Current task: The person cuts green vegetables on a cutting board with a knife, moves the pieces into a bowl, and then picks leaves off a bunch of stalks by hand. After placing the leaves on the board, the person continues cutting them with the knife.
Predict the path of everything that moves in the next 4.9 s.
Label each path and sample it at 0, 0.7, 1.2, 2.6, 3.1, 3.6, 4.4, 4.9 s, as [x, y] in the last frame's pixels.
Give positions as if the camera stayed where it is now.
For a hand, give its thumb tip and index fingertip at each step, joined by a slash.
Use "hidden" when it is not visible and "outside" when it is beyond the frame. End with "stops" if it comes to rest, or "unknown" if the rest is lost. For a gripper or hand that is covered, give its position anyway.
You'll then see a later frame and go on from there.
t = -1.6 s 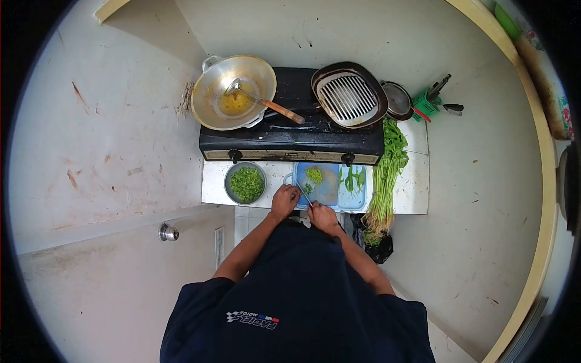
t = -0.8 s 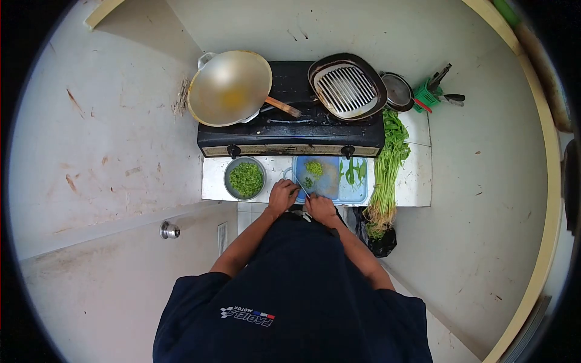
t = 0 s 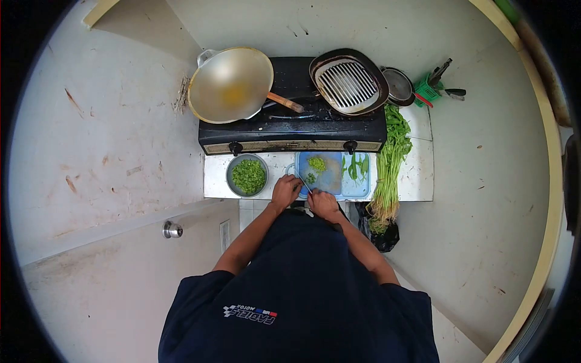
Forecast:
small kitchen knife: [307, 187] [308, 190] [313, 191] [337, 178] [324, 181] [324, 175] [328, 182] [330, 170]
small bunch of green leaves: [302, 184] [302, 185] [302, 184] [319, 184] [301, 187] [295, 182] [302, 178] [309, 178]
left hand: [300, 186]/[301, 183] [300, 187]/[300, 185] [298, 188]/[299, 185] [322, 186]/[323, 166] [303, 188]/[296, 169] [298, 185]/[296, 169] [304, 180]/[302, 170] [308, 180]/[305, 172]
right hand: [309, 196]/[316, 196] [310, 199]/[318, 199] [315, 199]/[323, 198] [344, 187]/[348, 181] [329, 190]/[336, 190] [327, 185]/[334, 186] [336, 189]/[340, 185] [340, 176]/[343, 171]

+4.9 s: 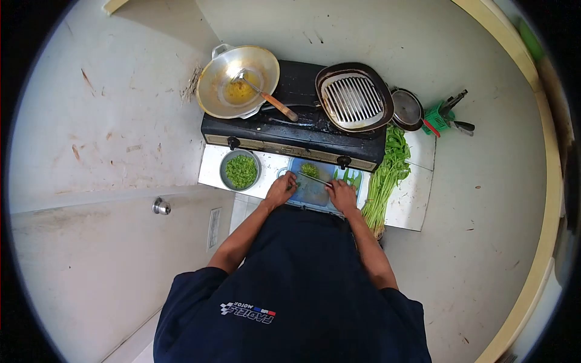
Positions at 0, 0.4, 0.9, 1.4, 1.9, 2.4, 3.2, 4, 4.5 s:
small kitchen knife: [320, 181] [319, 187] [313, 190] [312, 192] [307, 190] [312, 191] stops
left hand: [296, 187]/[294, 179] [300, 189]/[301, 185] stops
right hand: [328, 188]/[332, 184] [326, 193]/[332, 189] [319, 202]/[325, 202] [316, 201]/[323, 200] [310, 199]/[316, 200] [316, 202]/[321, 206] stops

